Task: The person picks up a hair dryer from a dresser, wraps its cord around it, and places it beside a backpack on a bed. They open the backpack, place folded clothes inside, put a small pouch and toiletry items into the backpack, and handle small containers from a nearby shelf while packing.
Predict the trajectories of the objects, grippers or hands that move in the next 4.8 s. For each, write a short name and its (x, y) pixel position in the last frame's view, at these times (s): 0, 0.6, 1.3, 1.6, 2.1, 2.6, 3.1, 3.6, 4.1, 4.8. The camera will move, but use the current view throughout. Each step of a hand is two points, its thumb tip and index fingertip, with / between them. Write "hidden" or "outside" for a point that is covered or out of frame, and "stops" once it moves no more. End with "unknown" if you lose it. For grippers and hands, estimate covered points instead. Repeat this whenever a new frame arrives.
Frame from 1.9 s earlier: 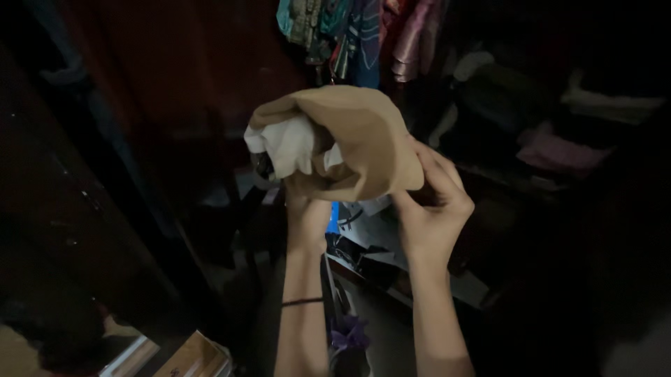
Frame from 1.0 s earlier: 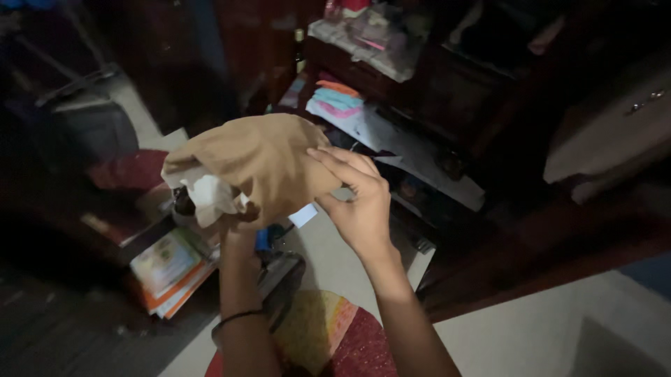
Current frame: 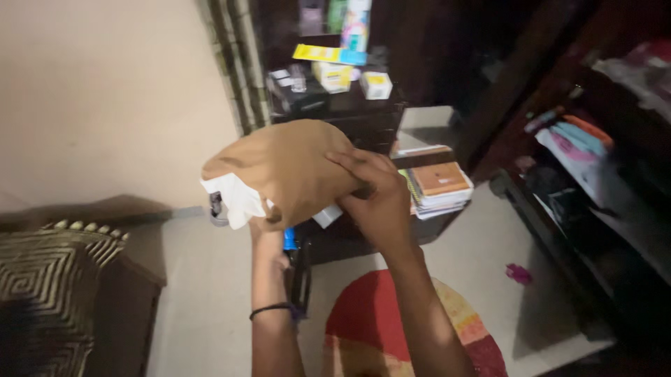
folded tan garment: (281, 173) (35, 181) outside outside outside outside outside outside outside outside
blue and white hair dryer: (312, 224) (60, 217) outside outside outside outside outside outside outside outside
gray handbag with purple flower clip: (300, 281) (91, 302) outside outside outside outside outside outside outside outside
left hand: (267, 194)/(267, 189) (62, 206)/(59, 202) outside outside outside outside outside outside outside outside
right hand: (338, 196)/(332, 152) (104, 177)/(64, 132) outside outside outside outside outside outside outside outside

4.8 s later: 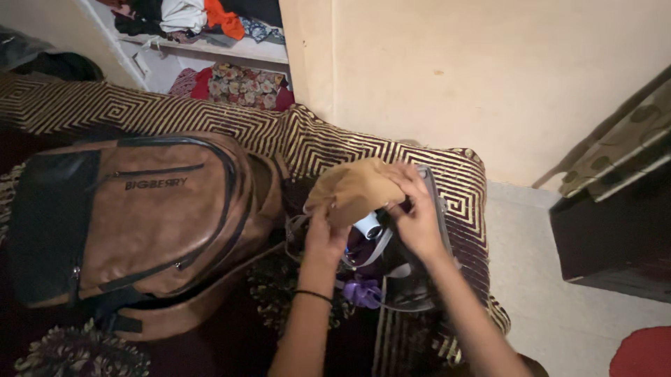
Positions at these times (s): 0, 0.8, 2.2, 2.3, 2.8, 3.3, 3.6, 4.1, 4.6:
folded tan garment: (354, 190) (339, 209) (355, 220) (352, 223) (348, 222) (373, 217) (364, 211) (375, 219) (375, 219)
brown and black backpack: (142, 225) (142, 225) (184, 261) (182, 264) (178, 266) (178, 266) (178, 266) (184, 260) (181, 274)
left hand: (330, 196)/(336, 189) (315, 223)/(328, 219) (309, 366)/(313, 349) (327, 345)/(316, 332) (277, 273)/(249, 236) (289, 265)/(271, 244) (289, 247)/(281, 252) (294, 226)/(286, 231) (280, 276)/(272, 284)
right hand: (387, 204)/(395, 171) (368, 208)/(346, 202) (370, 227)/(359, 211) (370, 230)/(359, 213) (367, 230)/(356, 214) (374, 231)/(396, 212) (357, 225)/(388, 209) (292, 278)/(333, 253) (273, 226)/(297, 202)

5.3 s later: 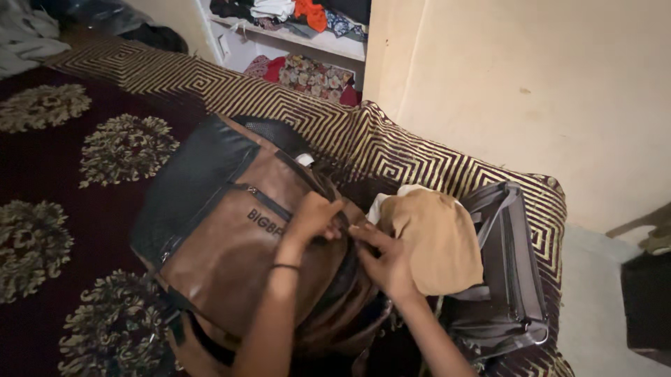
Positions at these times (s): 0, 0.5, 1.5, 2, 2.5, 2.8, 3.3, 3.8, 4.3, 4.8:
brown and black backpack: (252, 236) (255, 235) (261, 233) (261, 236) (262, 235) (261, 236) (265, 239) (267, 232) (267, 246) (265, 255)
left hand: (343, 200)/(338, 222) (341, 211)/(338, 232) (351, 204)/(349, 225) (357, 211)/(356, 229) (355, 212)/(354, 230) (353, 197)/(356, 224) (370, 201)/(366, 220) (380, 262)/(357, 261) (370, 254)/(355, 275) (314, 235)/(330, 242)
right hand: (364, 242)/(355, 229) (334, 181)/(324, 172) (346, 189)/(341, 181) (362, 186)/(353, 174) (349, 195)/(342, 187) (370, 201)/(371, 200) (377, 261)/(382, 261) (337, 320)/(337, 317) (322, 348)/(328, 344) (319, 337)/(330, 302)

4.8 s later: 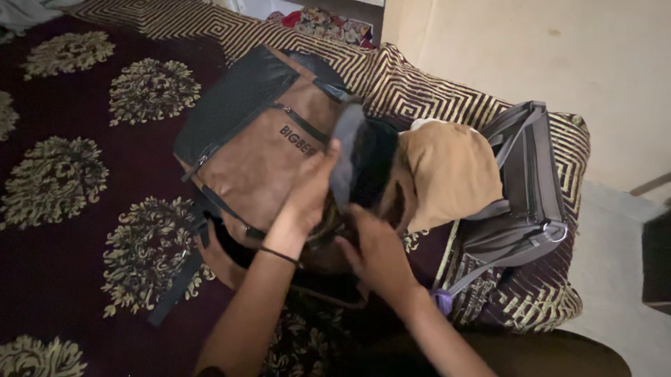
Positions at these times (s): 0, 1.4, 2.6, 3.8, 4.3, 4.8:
folded tan garment: (449, 174) (462, 191) (350, 195) hidden hidden hidden
left hand: (335, 143)/(350, 153) (325, 151)/(330, 138) (351, 154)/(342, 158) (360, 153)/(347, 125) (300, 216)/(300, 207) (286, 277)/(280, 255)
right hand: (339, 238)/(350, 206) (487, 229)/(481, 198) (361, 150)/(339, 149) (380, 198)/(386, 190) (293, 264)/(309, 269) (302, 263)/(314, 261)

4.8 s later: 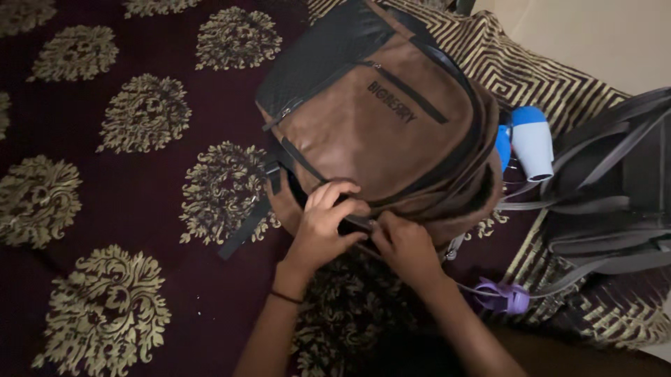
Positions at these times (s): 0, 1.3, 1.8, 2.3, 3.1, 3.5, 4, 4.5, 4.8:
blue and white hair dryer: (528, 142) (528, 142) (528, 142) (528, 142) (528, 142) (528, 135) (547, 124) (638, 23) (670, 26)
left hand: (362, 235)/(360, 212) (521, 163)/(498, 139) (502, 186)/(481, 186) (511, 192)/(488, 194) (519, 116)/(526, 124) (496, 130)/(505, 129) (547, 100)/(498, 89) (572, 72)/(569, 54) (567, 158)/(558, 178)
right hand: (373, 226)/(385, 227) (526, 138)/(525, 130) (489, 88)/(484, 86) (464, 88)/(463, 85) (605, 139)/(616, 126) (525, 154)/(561, 121) (531, 147)/(573, 125) (636, 67)/(604, 59) outside/(628, 46)

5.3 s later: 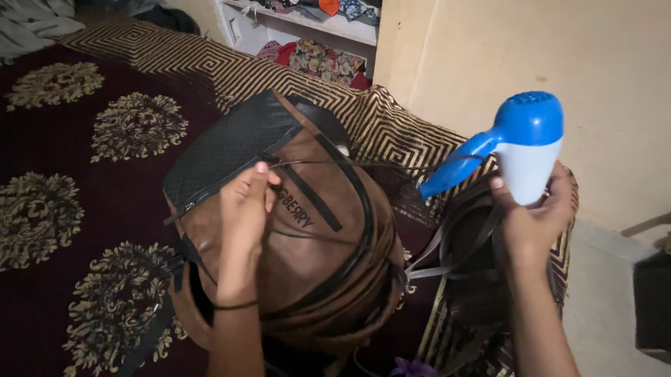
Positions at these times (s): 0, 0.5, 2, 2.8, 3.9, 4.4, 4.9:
blue and white hair dryer: (522, 145) (452, 153) (498, 163) (443, 179) (496, 168) (465, 179) (432, 194)
left hand: (268, 166)/(281, 180) (384, 170)/(397, 147) (393, 193)/(425, 184) (392, 218)/(426, 226) (470, 256)/(476, 230) (455, 234)/(449, 185) (416, 221)/(445, 210)
right hand: (492, 182)/(534, 160) (431, 193)/(478, 164) (441, 198)/(497, 158) (442, 216)/(458, 159) (457, 172)/(518, 182) (484, 195)/(444, 195) (473, 199)/(432, 196)

